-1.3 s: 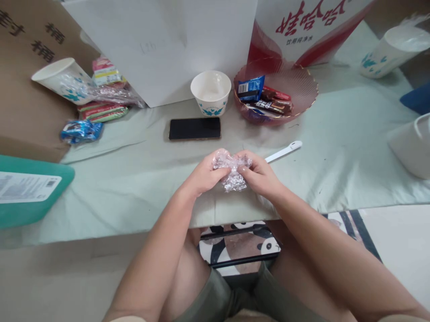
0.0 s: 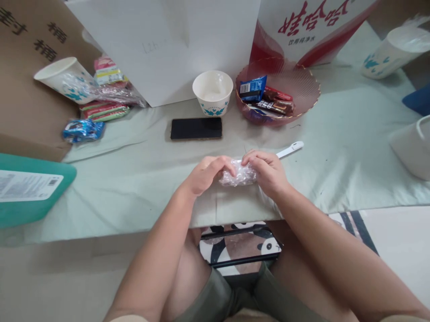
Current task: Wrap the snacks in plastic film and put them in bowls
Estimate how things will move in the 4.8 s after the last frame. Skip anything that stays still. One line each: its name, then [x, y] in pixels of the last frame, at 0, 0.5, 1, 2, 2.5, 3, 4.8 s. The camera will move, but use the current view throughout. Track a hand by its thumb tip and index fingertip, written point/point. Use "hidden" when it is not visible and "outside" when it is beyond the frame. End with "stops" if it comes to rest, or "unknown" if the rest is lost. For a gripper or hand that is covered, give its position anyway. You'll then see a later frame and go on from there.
small pale snack wrapped in clear film: [238, 174] [230, 156] [218, 143] [210, 81] hidden hidden hidden
red snack packet with loose clear film: [110, 91] [110, 91] [110, 91] [110, 91] [110, 91] hidden [186, 157]
left hand: [233, 162]/[233, 177] [223, 160]/[220, 150] [212, 141]/[203, 138] [205, 83]/[209, 75] unknown
right hand: [247, 159]/[242, 168] [241, 159]/[245, 148] [229, 169]/[222, 167] [194, 190]/[190, 192] [199, 184]/[192, 186] [202, 181]/[197, 187] [194, 174]/[193, 149]

